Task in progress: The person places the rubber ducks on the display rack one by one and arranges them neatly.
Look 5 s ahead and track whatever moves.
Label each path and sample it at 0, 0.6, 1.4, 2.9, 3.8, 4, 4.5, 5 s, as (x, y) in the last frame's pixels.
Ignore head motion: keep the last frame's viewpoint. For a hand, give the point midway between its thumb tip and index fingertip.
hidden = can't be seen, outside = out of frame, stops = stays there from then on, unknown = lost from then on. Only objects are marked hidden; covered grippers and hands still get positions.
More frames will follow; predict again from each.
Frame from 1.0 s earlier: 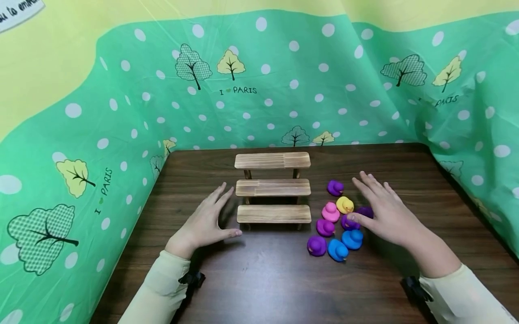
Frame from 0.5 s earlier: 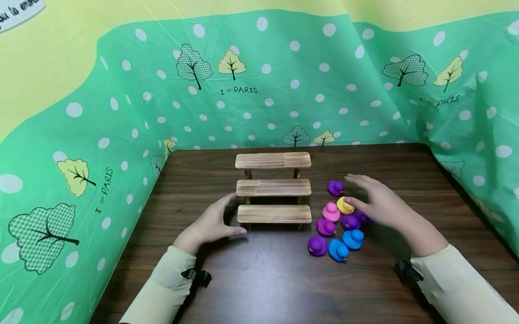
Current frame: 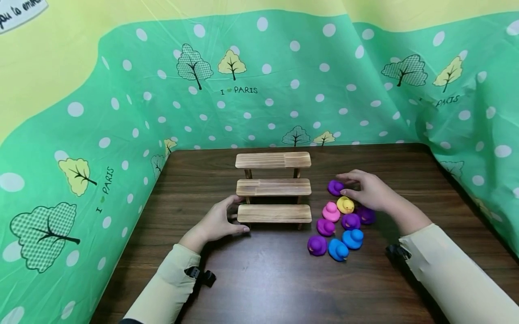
purple rubber duck: (336, 188) (336, 188) (334, 181) (274, 155) (251, 157) stops
right hand: (349, 184) (347, 188) (345, 180) (280, 153) (256, 154) (254, 155) (254, 155) (275, 150)

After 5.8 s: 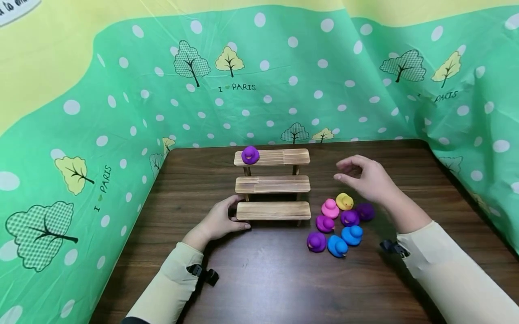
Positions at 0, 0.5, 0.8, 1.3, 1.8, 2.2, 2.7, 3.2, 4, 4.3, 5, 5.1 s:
yellow rubber duck: (344, 202) (344, 202) (344, 201) (344, 201) (344, 201) (345, 196) (344, 181) (339, 159) (305, 147) (293, 148) (275, 154) (275, 154)
right hand: (345, 171) (352, 198) (353, 201) (354, 202) (354, 202) (354, 196) (354, 180) (349, 157) (315, 145) (301, 146) (283, 151) (282, 152)

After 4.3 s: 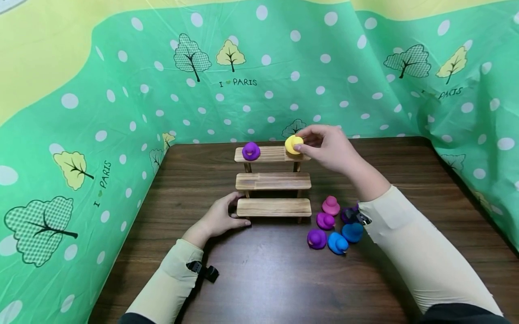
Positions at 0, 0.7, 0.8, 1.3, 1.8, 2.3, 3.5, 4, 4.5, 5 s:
yellow rubber duck: (294, 145) (276, 151) stops
right hand: (303, 143) (284, 148) (283, 149) (281, 149) (284, 149) (316, 143) (364, 196) (371, 209) stops

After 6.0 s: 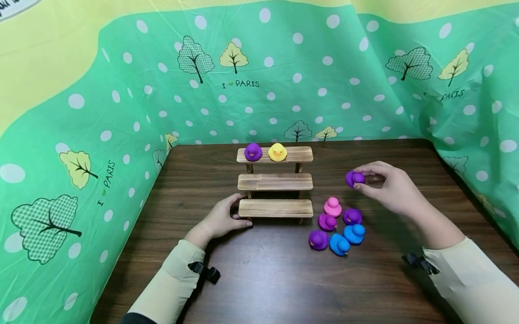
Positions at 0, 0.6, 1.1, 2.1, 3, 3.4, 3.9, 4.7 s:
purple rubber duck: (355, 179) (336, 164) (324, 153) (302, 152) stops
right hand: (363, 180) (345, 165) (334, 152) (310, 149) (312, 149) (322, 148) (333, 157) (358, 190)

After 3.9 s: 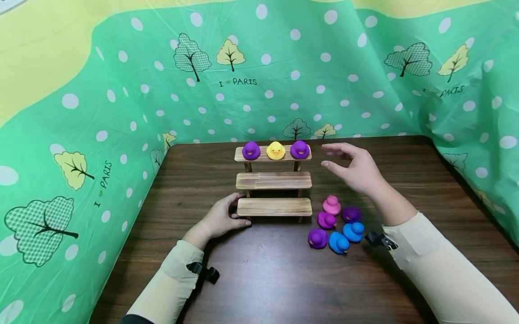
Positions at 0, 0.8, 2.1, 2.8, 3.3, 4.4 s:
purple rubber duck: (351, 214) (351, 214) (351, 214) (351, 215) (352, 215) (345, 197)
right hand: (331, 155) (357, 188) (362, 211) (358, 213) (359, 214) (355, 197)

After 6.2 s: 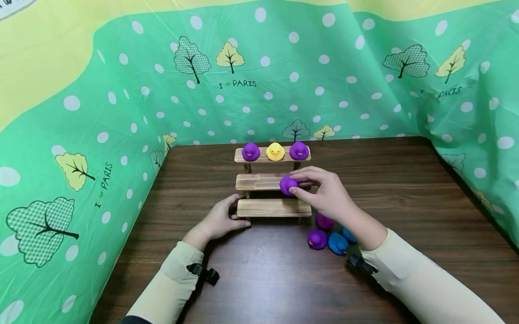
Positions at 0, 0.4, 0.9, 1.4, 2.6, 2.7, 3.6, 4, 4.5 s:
purple rubber duck: (289, 185) (275, 185) (262, 182) (255, 181) (250, 182) stops
right hand: (298, 185) (284, 184) (269, 180) (259, 179) (256, 179) (257, 180) (280, 187) (308, 187) (339, 187)

